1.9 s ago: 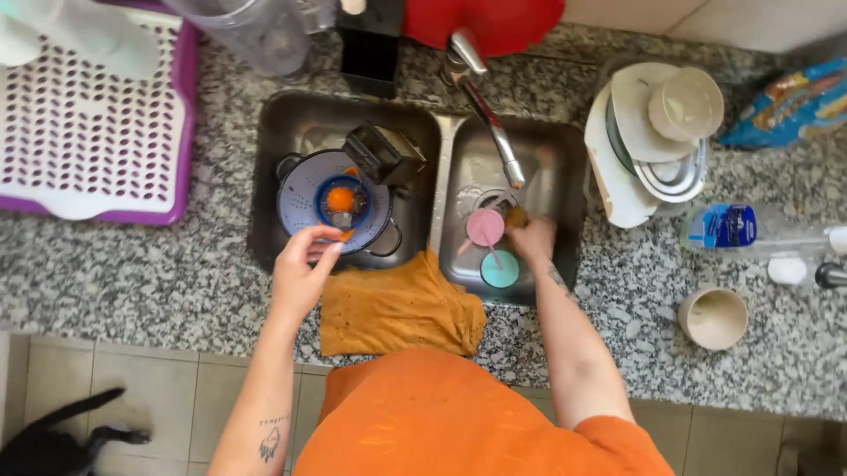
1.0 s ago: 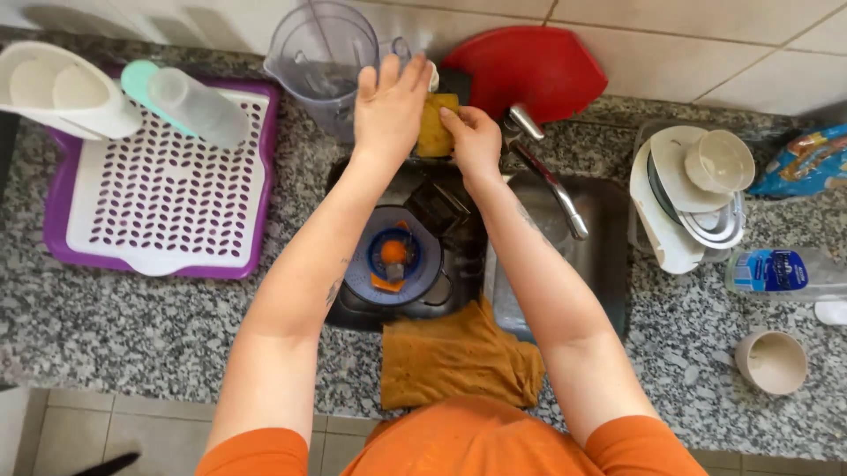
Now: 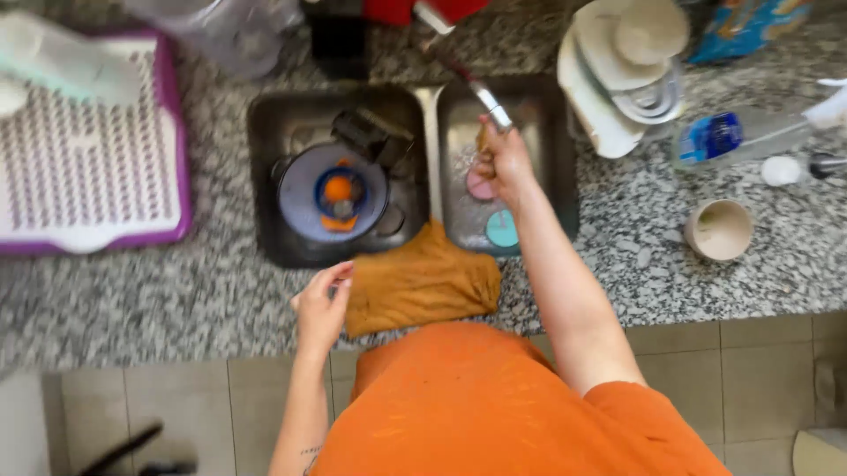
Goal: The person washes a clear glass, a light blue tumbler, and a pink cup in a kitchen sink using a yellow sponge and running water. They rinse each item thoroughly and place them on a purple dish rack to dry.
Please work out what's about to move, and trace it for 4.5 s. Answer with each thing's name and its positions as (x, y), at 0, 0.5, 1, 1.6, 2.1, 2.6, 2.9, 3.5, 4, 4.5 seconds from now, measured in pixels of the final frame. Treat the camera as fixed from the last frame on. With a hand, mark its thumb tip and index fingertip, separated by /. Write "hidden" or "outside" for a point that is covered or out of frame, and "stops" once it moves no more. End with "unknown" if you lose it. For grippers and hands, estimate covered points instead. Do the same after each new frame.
yellow sponge: (483, 138) (485, 139) (500, 193) (517, 200) (479, 157) (468, 183) (487, 183) (488, 170) (502, 229) (505, 167)
round pink lid: (480, 184) (480, 184) (480, 184) (491, 135) (505, 146) (465, 168) (458, 148) (489, 189) stops
pink straw: (496, 204) (496, 204) (496, 204) (466, 152) (473, 190) (467, 165) (464, 151) (483, 155) (454, 190) (489, 154)
pink straw: (471, 178) (471, 178) (471, 178) hidden hidden hidden hidden hidden (486, 221) (490, 144)
left hand: (348, 282)/(351, 266) (371, 303)/(376, 289) (446, 249)/(451, 233) (457, 159)/(452, 163) (474, 202)/(467, 214) (465, 158)/(466, 149) (443, 116)/(444, 114) (481, 128)/(484, 127) (468, 139)/(459, 128) (490, 139)/(490, 133)
right hand: (486, 125)/(484, 119) (487, 130)/(487, 124) (495, 183)/(499, 176) (533, 171)/(523, 181) (477, 115)/(479, 136) (447, 188)/(455, 179) (477, 192)/(484, 187) (473, 177)/(480, 163) (504, 229)/(499, 224) (483, 172)/(491, 164)

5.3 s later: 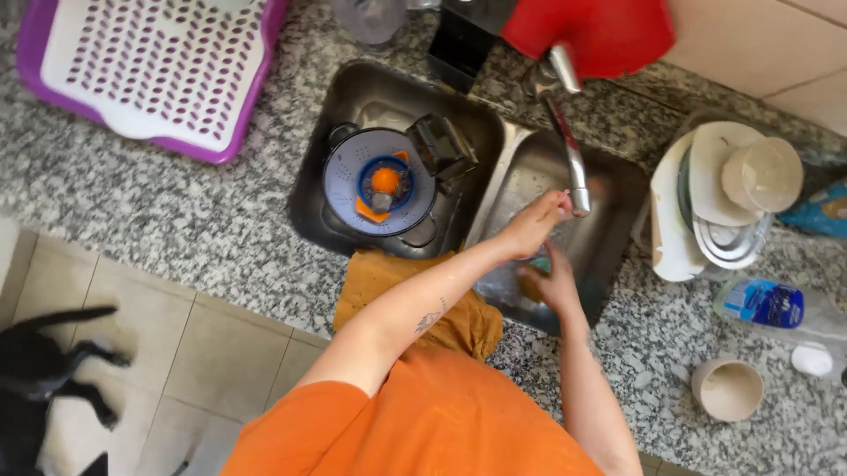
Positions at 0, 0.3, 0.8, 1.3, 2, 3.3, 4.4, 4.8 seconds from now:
pink straw: (566, 198) (553, 214) (559, 219) (563, 213) (577, 227) (541, 263) stops
pink straw: (569, 202) (556, 216) (563, 221) (565, 216) (581, 230) (553, 268) stops
left hand: (566, 206)/(572, 204) (548, 224)/(555, 227) (561, 224)/(556, 226) (554, 221)/(553, 221) (546, 237)/(557, 237) (540, 251)/(555, 247) stops
right hand: (518, 269)/(542, 238) (550, 221)/(555, 214) (566, 221)/(573, 219) (563, 213)/(573, 217) (617, 209)/(615, 206) (535, 256)/(542, 253) (544, 266)/(548, 261) (543, 261)/(546, 257)

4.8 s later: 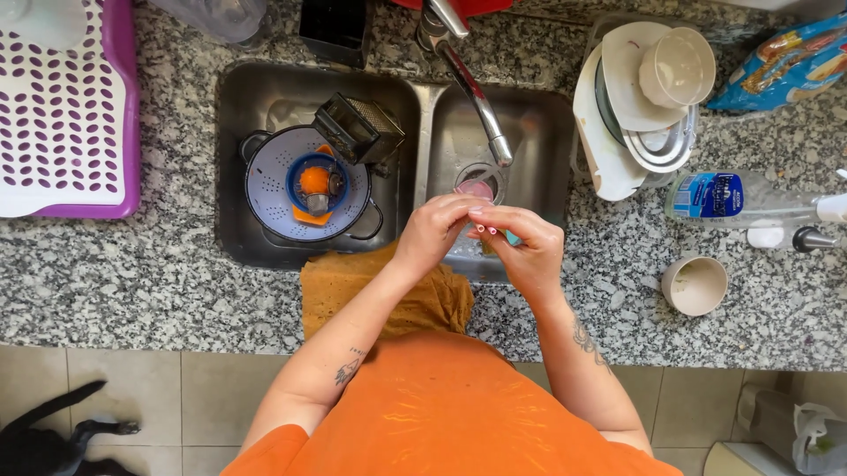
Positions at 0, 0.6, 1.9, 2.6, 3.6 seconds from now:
pink straw: (480, 229) (480, 174) (485, 167) stops
pink straw: (492, 231) (486, 175) (491, 170) stops
left hand: (476, 213)/(487, 208) (479, 194)/(486, 188) (483, 187)/(490, 179) (488, 182)/(493, 170) (489, 182)/(496, 172)
right hand: (471, 225)/(472, 220) (472, 179)/(477, 173) (476, 172)/(484, 166) (479, 172)/(488, 166) (485, 174)/(494, 168)

